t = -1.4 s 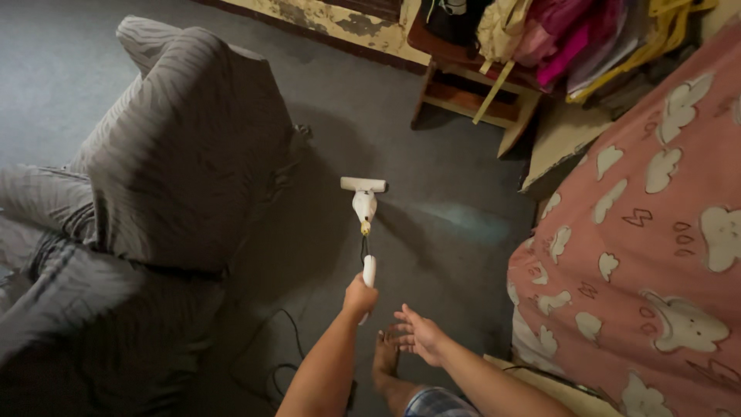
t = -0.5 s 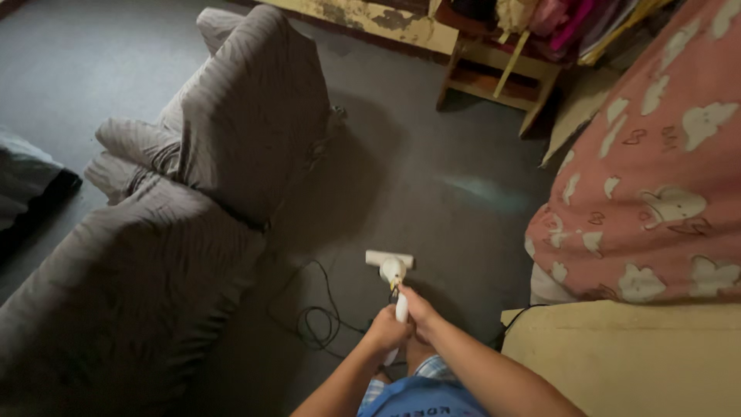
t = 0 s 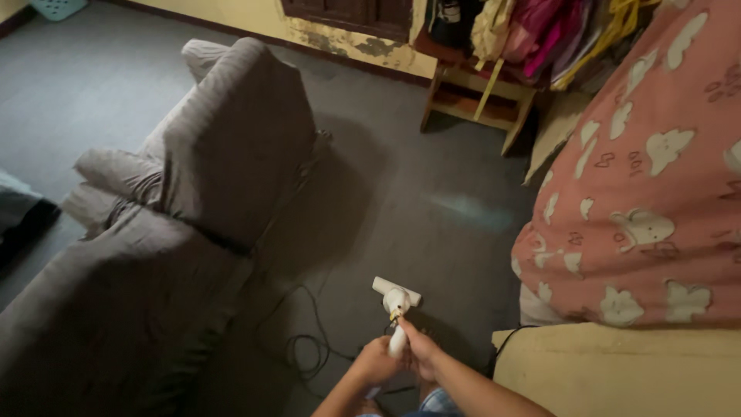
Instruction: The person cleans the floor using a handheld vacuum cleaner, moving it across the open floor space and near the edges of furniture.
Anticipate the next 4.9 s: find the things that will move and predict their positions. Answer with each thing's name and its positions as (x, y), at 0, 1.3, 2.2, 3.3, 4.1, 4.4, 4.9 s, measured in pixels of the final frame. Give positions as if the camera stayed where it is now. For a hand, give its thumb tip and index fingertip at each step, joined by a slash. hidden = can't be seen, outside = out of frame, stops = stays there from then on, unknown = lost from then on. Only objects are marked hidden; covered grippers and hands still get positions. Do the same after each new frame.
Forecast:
white corded stick vacuum cleaner: (397, 306) (421, 254) (348, 281) (379, 175) (386, 169) (377, 143) (367, 141)
left hand: (407, 359)/(400, 348) (424, 307)/(415, 298) (361, 316)/(357, 307) (410, 215)/(401, 212) (432, 188)/(421, 188) (427, 151)/(418, 156) (414, 156)/(408, 159)
right hand: (403, 320)/(394, 340) (423, 294)/(416, 312) (348, 306)/(348, 317) (430, 208)/(425, 225) (405, 191)/(412, 207) (430, 146)/(426, 167) (441, 144)/(439, 159)

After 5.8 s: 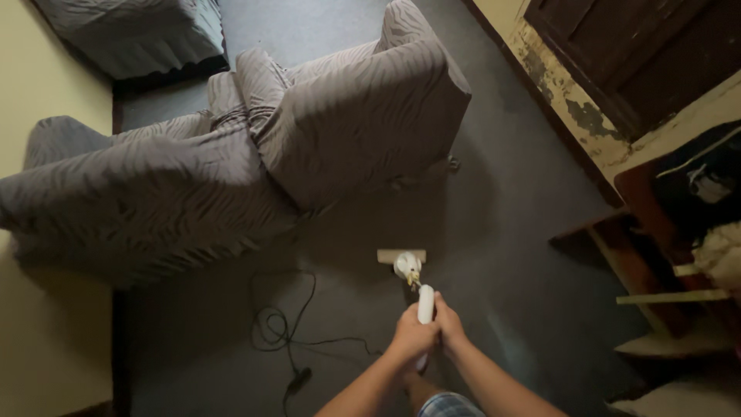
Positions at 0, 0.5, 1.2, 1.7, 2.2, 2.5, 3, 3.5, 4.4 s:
white corded stick vacuum cleaner: (410, 271) (399, 216) (397, 259) (402, 292) (439, 210) (446, 177) (474, 208) (492, 225) (455, 190)
left hand: (441, 320)/(438, 311) (428, 270)/(422, 265) (423, 327)/(423, 314) (427, 351)/(436, 333) (471, 262)/(471, 258) (485, 228)/(480, 213) (528, 260)/(518, 248) (543, 276)/(539, 252) (494, 254)/(485, 238)
right hand: (438, 294)/(421, 303) (458, 297)/(442, 299) (426, 306)/(411, 313) (418, 308)/(408, 322) (470, 250)/(456, 266) (514, 253)/(496, 263) (521, 245)/(505, 255) (515, 252)/(503, 260) (528, 279)/(512, 287)

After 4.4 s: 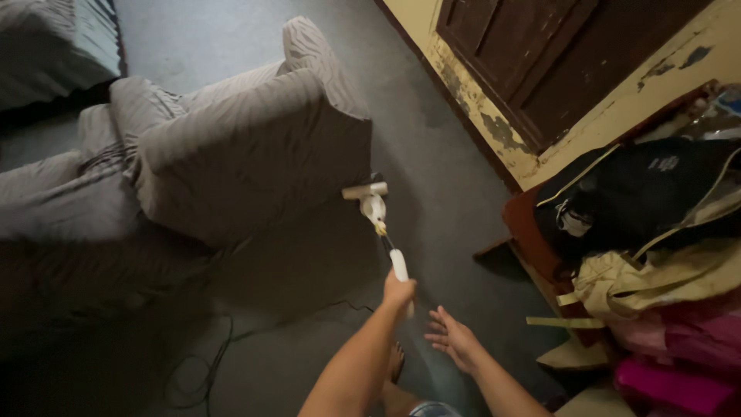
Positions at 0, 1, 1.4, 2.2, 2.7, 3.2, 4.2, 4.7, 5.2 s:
white corded stick vacuum cleaner: (376, 218) (375, 289) (382, 222) (343, 218) (331, 216) (382, 143) (394, 132) (332, 176) (412, 151)
left hand: (413, 283)/(407, 266) (394, 362)/(396, 335) (397, 298)/(395, 282) (332, 286)/(330, 269) (288, 272)/(292, 262) (325, 187)/(330, 181) (345, 175)/(352, 169) (287, 201)/(293, 200) (358, 191)/(361, 191)
right hand: (443, 309)/(432, 314) (383, 324)/(373, 335) (405, 302)/(390, 312) (360, 281)/(355, 283) (302, 260)/(293, 263) (348, 210)/(346, 216) (363, 204)/(359, 208) (324, 190)/(313, 194) (361, 184)/(350, 184)

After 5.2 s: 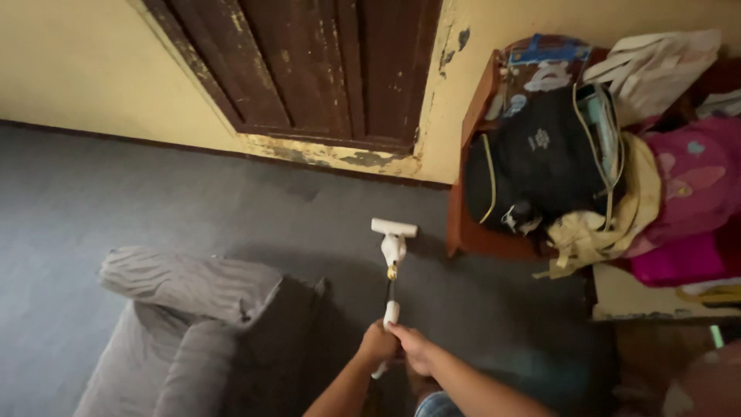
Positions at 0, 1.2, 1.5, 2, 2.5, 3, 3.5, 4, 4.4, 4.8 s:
white corded stick vacuum cleaner: (394, 258) (415, 303) (416, 312) (434, 217) (433, 220) (442, 316) (489, 411) (520, 366) (526, 287) (529, 288)
left hand: (401, 336)/(399, 329) (434, 373)/(436, 370) (435, 387)/(437, 379) (438, 287)/(433, 280) (447, 298)/(442, 294) (470, 416)/(472, 402) outside outside (557, 366)/(541, 350) (554, 378)/(536, 349)
right hand: (392, 324)/(383, 332) (423, 337)/(415, 356) (425, 350)/(416, 368) (451, 295)/(438, 307) (460, 299)/(450, 314) (461, 366)/(451, 381) outside (520, 404)/(514, 412) outside/(625, 404) outside

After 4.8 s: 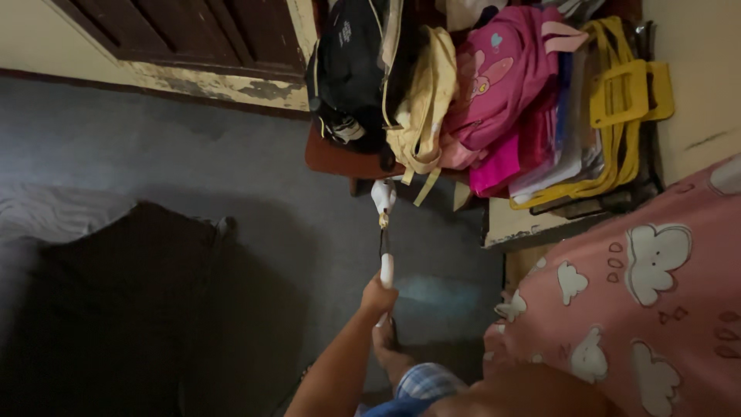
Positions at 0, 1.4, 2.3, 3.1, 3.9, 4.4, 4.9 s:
white corded stick vacuum cleaner: (383, 207) (400, 317) (430, 211) (424, 352) (433, 294) (435, 231) (431, 229)
left hand: (394, 287)/(385, 263) (407, 413)/(409, 394) (442, 283)/(438, 273) outside/(427, 411) (465, 377)/(452, 357) (459, 296)/(452, 287) (445, 303)/(430, 283)
right hand: outside (393, 348)/(406, 332) (441, 281)/(432, 274) (421, 381)/(416, 384) (436, 336)/(436, 320) (447, 287)/(437, 289) (464, 298)/(453, 293)

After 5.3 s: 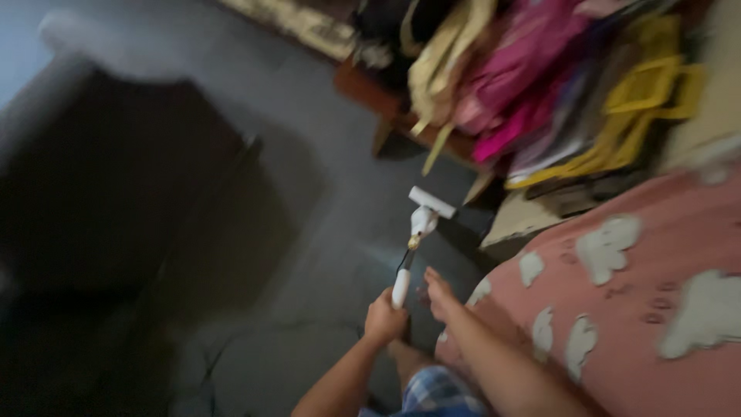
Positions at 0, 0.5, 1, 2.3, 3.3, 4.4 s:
white corded stick vacuum cleaner: (419, 231) (383, 270) (367, 264) (215, 379) outside outside
left hand: (402, 308)/(398, 290) (373, 383)/(366, 353) (361, 381)/(354, 348) (218, 381)/(222, 380) outside (142, 416)/outside
right hand: (426, 273)/(426, 265) (386, 274)/(379, 282) (373, 267)/(368, 273) (235, 402)/outside outside (255, 345)/(254, 334)

